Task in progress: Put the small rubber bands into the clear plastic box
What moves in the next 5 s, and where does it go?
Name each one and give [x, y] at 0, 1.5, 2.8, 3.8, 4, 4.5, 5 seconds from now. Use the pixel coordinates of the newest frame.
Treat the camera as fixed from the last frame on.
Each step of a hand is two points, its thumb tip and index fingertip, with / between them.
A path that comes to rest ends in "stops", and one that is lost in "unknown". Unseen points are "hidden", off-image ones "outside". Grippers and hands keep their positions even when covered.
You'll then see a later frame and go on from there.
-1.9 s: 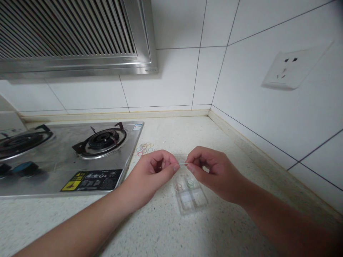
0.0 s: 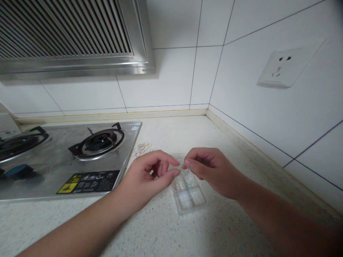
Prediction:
pale green rubber band: [181, 167] [179, 162] [180, 164] [179, 168] [180, 167] [181, 169] [189, 181]
left hand: [179, 172]/[177, 168] [178, 165]/[176, 169] [176, 165]/[175, 175] [176, 165]/[177, 174] [176, 164]/[176, 174] [177, 168]/[177, 177] [167, 168]/[166, 173]
right hand: [184, 163]/[186, 172] [181, 165]/[183, 173] [183, 165]/[184, 172] [187, 172]/[184, 162] [186, 165]/[184, 165] [184, 168]/[188, 172] [194, 180]/[198, 184]

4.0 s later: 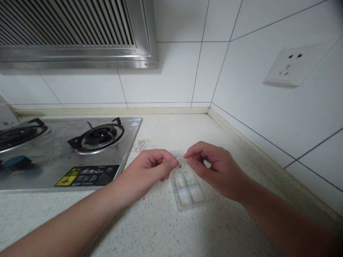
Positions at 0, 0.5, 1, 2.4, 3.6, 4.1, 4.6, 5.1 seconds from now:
pale green rubber band: [182, 163] [182, 165] [189, 179] hidden hidden hidden hidden hidden
pale lilac rubber band: hidden hidden hidden hidden hidden [162, 153] [181, 169] [181, 167]
left hand: [178, 161]/[177, 171] [179, 165]/[178, 174] [168, 164]/[167, 170] [141, 141]/[142, 141] [145, 141]/[144, 143] [163, 151]/[163, 156] [179, 167]/[179, 173] [176, 170]/[177, 175]
right hand: [188, 161]/[186, 162] [186, 165]/[189, 169] [194, 177]/[199, 181] [194, 167]/[195, 172] [193, 171]/[196, 175] [192, 170]/[192, 173] [185, 175]/[187, 177] [186, 169]/[186, 172]

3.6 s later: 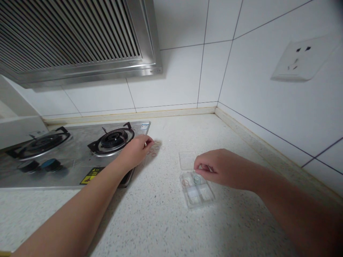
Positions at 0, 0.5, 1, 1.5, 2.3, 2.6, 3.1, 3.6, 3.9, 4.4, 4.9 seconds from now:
pale lilac rubber band: hidden [170, 154] [189, 168] [188, 167] stops
left hand: [153, 143]/[153, 145] [171, 152]/[171, 157] [186, 166]/[187, 172] [184, 169]/[185, 174] [186, 171]/[186, 180] [187, 163]/[184, 179] [186, 166]/[184, 175] [185, 164]/[183, 171] [187, 165]/[184, 171] [189, 172]/[186, 177] [187, 168]/[184, 172]
right hand: [202, 171]/[204, 175] [200, 170]/[200, 173] [193, 175]/[195, 177] [193, 168]/[194, 172] [192, 166]/[193, 170] [193, 170]/[190, 169] [194, 168]/[191, 168] [194, 172]/[195, 175] [193, 170]/[195, 173] stops

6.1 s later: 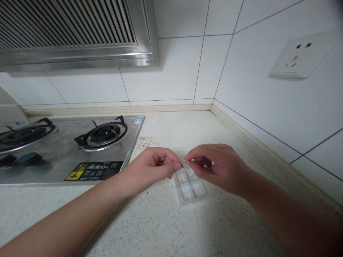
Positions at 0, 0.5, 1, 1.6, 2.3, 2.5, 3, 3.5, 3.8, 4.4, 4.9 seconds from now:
pale lilac rubber band: [185, 163] [184, 164] [185, 163] [186, 163] [187, 163] [188, 164] [186, 182] [187, 189] [187, 190] stops
left hand: [182, 166]/[182, 171] [181, 164]/[180, 171] [178, 155]/[173, 171] [177, 155]/[173, 171] [177, 155]/[175, 170] [174, 153]/[174, 165] [171, 150]/[173, 161] [170, 150]/[172, 160] [170, 150]/[172, 160] [167, 148]/[169, 156] [136, 126]/[140, 131]
right hand: [191, 164]/[188, 162] [187, 173]/[184, 161] [187, 173]/[184, 162] [188, 170]/[184, 162] [188, 168]/[185, 164] [188, 169]/[184, 164] [190, 186]/[182, 183] [191, 194]/[183, 189] [190, 199]/[183, 189] [188, 179]/[188, 179] [192, 170]/[191, 171]

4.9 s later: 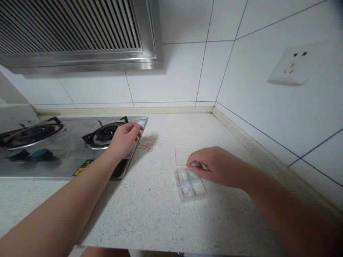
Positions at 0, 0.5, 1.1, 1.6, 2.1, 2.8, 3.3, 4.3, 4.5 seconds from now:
pale yellow rubber band: hidden hidden hidden hidden [169, 152] [181, 165] [181, 163] [184, 167] [184, 166]
left hand: [140, 127]/[144, 131] [142, 140]/[143, 138] [143, 141]/[142, 142] [150, 140]/[149, 141] [170, 151]/[168, 155] [180, 164]/[179, 167] [180, 164]/[178, 167] [183, 165]/[179, 171] [183, 166]/[178, 171]

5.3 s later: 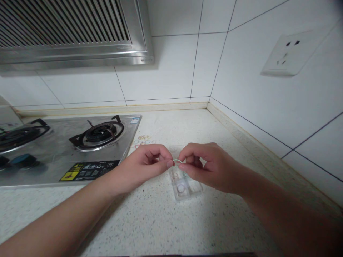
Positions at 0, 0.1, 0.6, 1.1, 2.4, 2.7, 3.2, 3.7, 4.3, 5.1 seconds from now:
pale yellow rubber band: [177, 161] [177, 161] [179, 162] [177, 163] [177, 160] [178, 163] [176, 161] [168, 162] [170, 162] [174, 161]
left hand: [176, 162]/[170, 169] [175, 163]/[170, 170] [175, 163]/[174, 177] [174, 157]/[171, 177] [176, 165]/[172, 172] [177, 168]/[172, 170] [174, 161]/[172, 163] [172, 160]/[172, 163] [173, 159]/[171, 163] [177, 169]/[171, 169]

